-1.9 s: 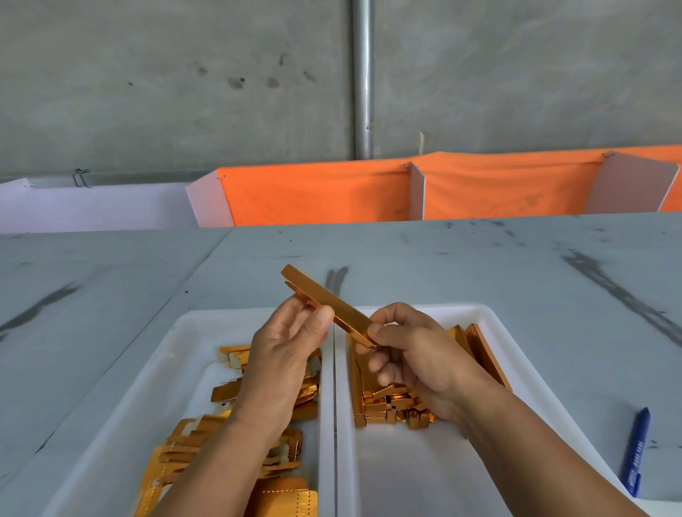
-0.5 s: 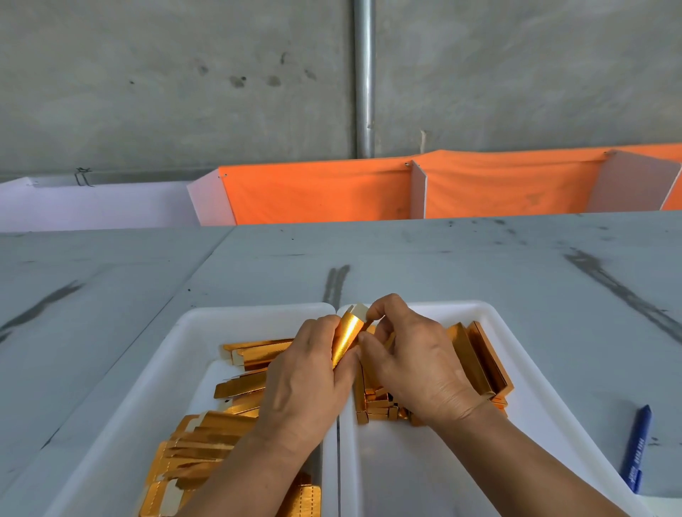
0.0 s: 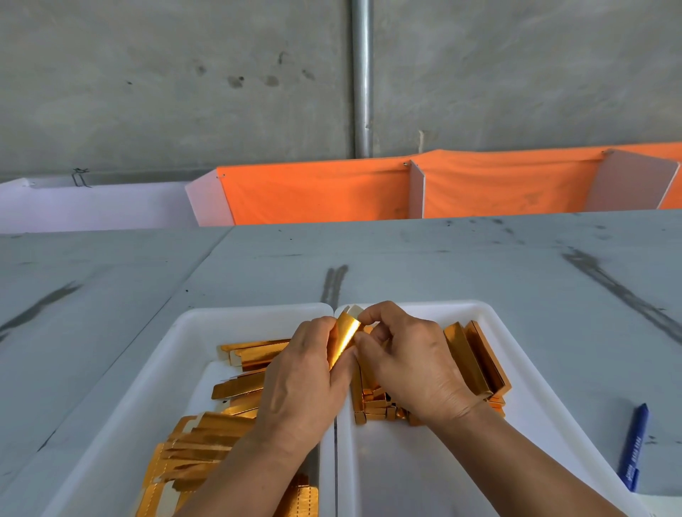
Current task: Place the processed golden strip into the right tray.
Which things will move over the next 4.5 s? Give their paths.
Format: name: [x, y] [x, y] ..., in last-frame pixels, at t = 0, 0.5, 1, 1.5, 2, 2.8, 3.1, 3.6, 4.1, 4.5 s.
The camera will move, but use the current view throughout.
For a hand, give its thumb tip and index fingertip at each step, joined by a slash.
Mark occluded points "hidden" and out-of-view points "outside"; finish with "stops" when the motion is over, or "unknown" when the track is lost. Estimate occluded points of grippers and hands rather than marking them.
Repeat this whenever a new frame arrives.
golden cardboard strip: [340, 342] [346, 347] [345, 344] [349, 345] [346, 343] [352, 348] [353, 349] [355, 348] [351, 346] [348, 345]
left hand: [361, 344]/[344, 322] [369, 352]/[353, 327] [370, 351]/[353, 324] [378, 349]/[354, 332] [370, 348]/[351, 323] [378, 355]/[358, 331] [378, 356]/[359, 332] [379, 355]/[359, 335] [375, 353]/[356, 332] [371, 353]/[352, 333]
right hand: [359, 330]/[355, 320] [364, 335]/[361, 341] [361, 328]/[353, 313] [357, 318]/[356, 322] [359, 318]/[353, 326] [368, 315]/[361, 324] [364, 316]/[362, 324] [369, 313]/[365, 324] [372, 315]/[362, 324] [366, 318]/[363, 324]

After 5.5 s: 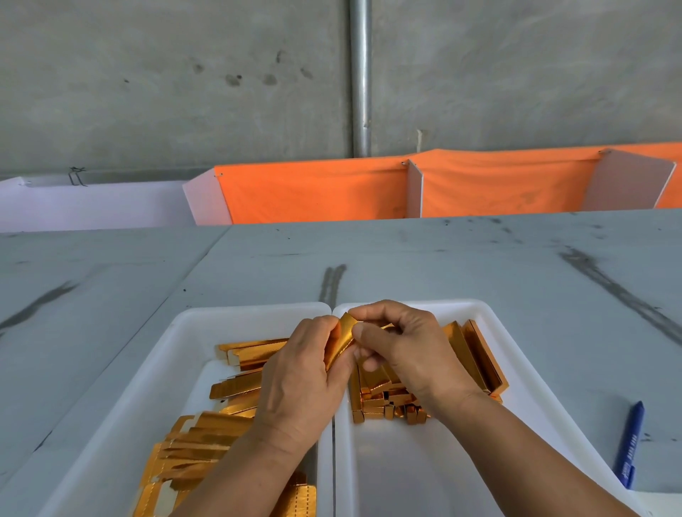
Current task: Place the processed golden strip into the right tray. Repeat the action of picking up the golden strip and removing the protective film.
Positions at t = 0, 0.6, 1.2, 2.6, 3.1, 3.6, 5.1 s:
golden cardboard strip: [338, 343] [398, 332] [373, 350] [400, 417] stops
left hand: [362, 347]/[343, 325] [341, 332]/[328, 304] [273, 373]/[272, 335] [364, 388]/[331, 323] [368, 402]/[336, 338] [313, 434]/[302, 414] [276, 384]/[280, 377]
right hand: [353, 325]/[348, 313] [427, 304]/[419, 272] [398, 351]/[357, 310] [393, 323]/[396, 300] [400, 345]/[401, 325] [416, 355]/[417, 333] [394, 350]/[394, 335]

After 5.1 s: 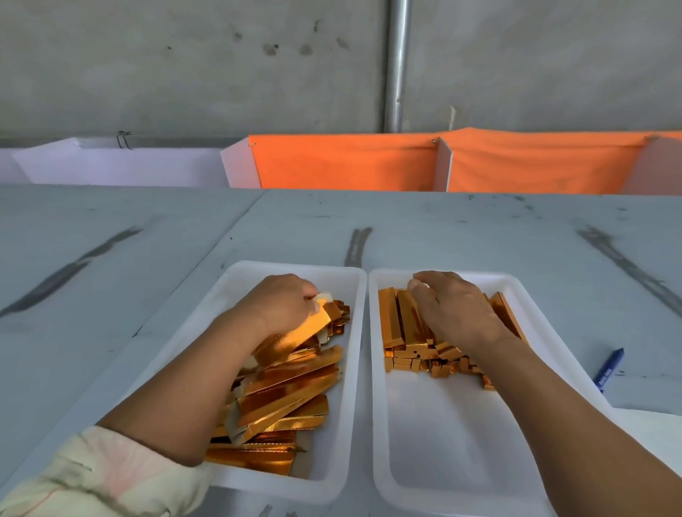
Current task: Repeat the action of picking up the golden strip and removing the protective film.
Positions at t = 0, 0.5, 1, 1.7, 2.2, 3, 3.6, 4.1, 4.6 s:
golden cardboard strip: [295, 335] [342, 308] [360, 304] [359, 311] [374, 285] [376, 274] [381, 283] stops
left hand: [317, 299]/[319, 297] [352, 265]/[358, 263] [320, 267]/[319, 258] [387, 278]/[393, 280] [396, 306]/[382, 276] [393, 283]/[367, 298] [402, 292]/[377, 301] stops
right hand: [413, 278]/[413, 272] [386, 272]/[378, 277] [407, 281]/[403, 287] [405, 273]/[397, 273] [405, 262]/[394, 268] [405, 264]/[403, 265] [398, 276]/[396, 282] [405, 267]/[396, 264] [395, 273]/[390, 272]

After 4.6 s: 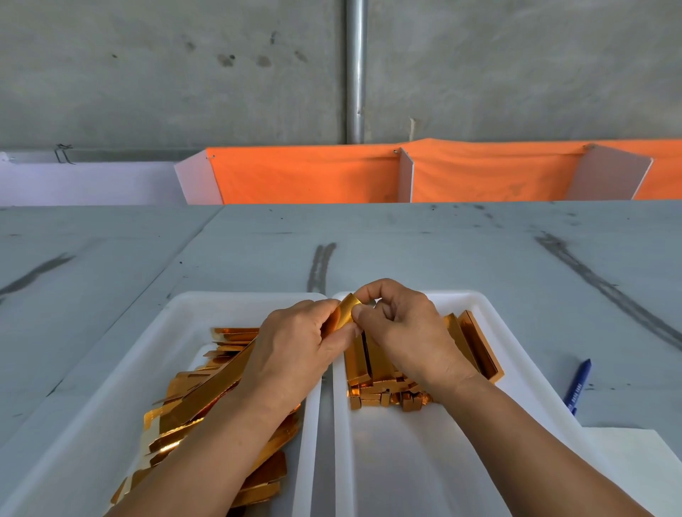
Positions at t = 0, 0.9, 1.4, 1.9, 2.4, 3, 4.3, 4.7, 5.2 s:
golden cardboard strip: [342, 314] [352, 318] [356, 319] [354, 318] [351, 317] [343, 310] [329, 289] [320, 286] [327, 299]
left hand: [362, 322]/[339, 331] [371, 329]/[346, 329] [376, 329]/[354, 324] [370, 325]/[347, 329] [371, 327]/[348, 322] [363, 320]/[341, 324] [346, 305]/[308, 236] [313, 276]/[325, 263] [341, 306]/[335, 303]
right hand: [356, 303]/[350, 302] [366, 288]/[360, 297] [363, 297]/[364, 301] [364, 291]/[365, 300] [364, 297]/[361, 299] [365, 296]/[359, 293] [370, 297]/[364, 297] [350, 314]/[347, 317] [364, 295]/[355, 299]

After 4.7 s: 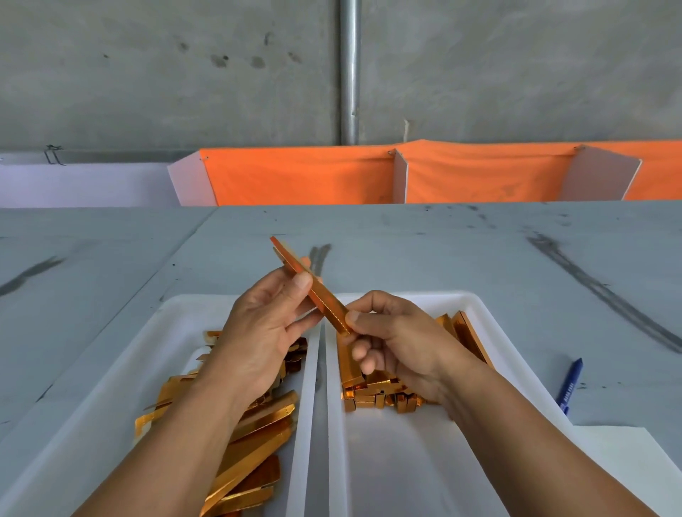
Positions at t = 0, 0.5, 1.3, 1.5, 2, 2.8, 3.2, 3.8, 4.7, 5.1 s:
golden cardboard strip: [313, 288] [320, 301] [325, 313] [329, 314] [332, 320] [332, 321] [337, 320] [340, 326] [334, 320] [332, 320]
left hand: [306, 278]/[318, 265] [335, 308]/[328, 305] [352, 323]/[330, 306] [355, 324]/[334, 298] [358, 332]/[339, 303] [356, 329]/[342, 305] [364, 334]/[345, 307] [368, 338]/[350, 302] [361, 326]/[344, 294] [355, 324]/[342, 296]
right hand: [344, 316]/[341, 319] [358, 296]/[349, 301] [354, 298]/[354, 294] [355, 297]/[356, 295] [364, 302]/[352, 303] [352, 306]/[346, 310] [363, 294]/[355, 295] [364, 302]/[359, 302] [357, 303]/[345, 297] [354, 307]/[339, 291]

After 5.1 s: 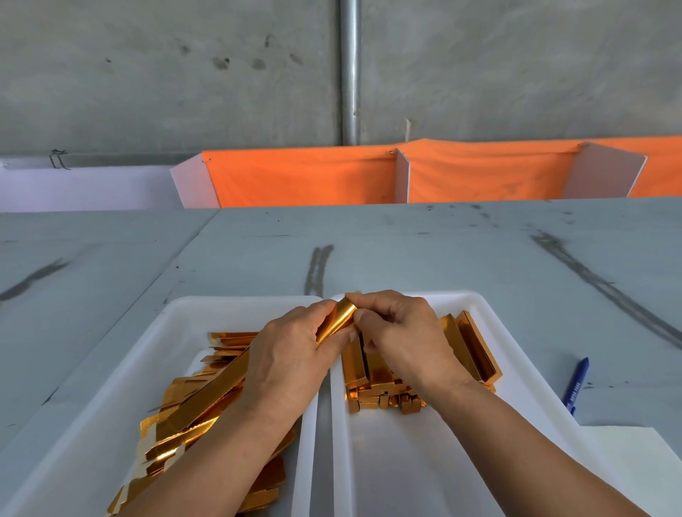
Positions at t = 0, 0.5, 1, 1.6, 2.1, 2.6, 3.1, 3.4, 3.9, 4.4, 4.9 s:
left hand: [359, 325]/[345, 297] [366, 327]/[350, 299] [368, 328]/[350, 306] [372, 331]/[355, 301] [366, 329]/[350, 297] [362, 327]/[345, 296] [360, 326]/[343, 294] [362, 323]/[342, 289] [360, 324]/[342, 293] [365, 326]/[348, 290] [355, 314]/[338, 276]
right hand: [358, 308]/[342, 292] [383, 294]/[363, 292] [361, 295]/[355, 302] [364, 302]/[363, 304] [368, 300]/[354, 297] [362, 298]/[356, 301] [357, 303]/[350, 299] [357, 305]/[352, 302] [349, 305]/[349, 304] [354, 300]/[352, 301] [369, 292]/[360, 292]

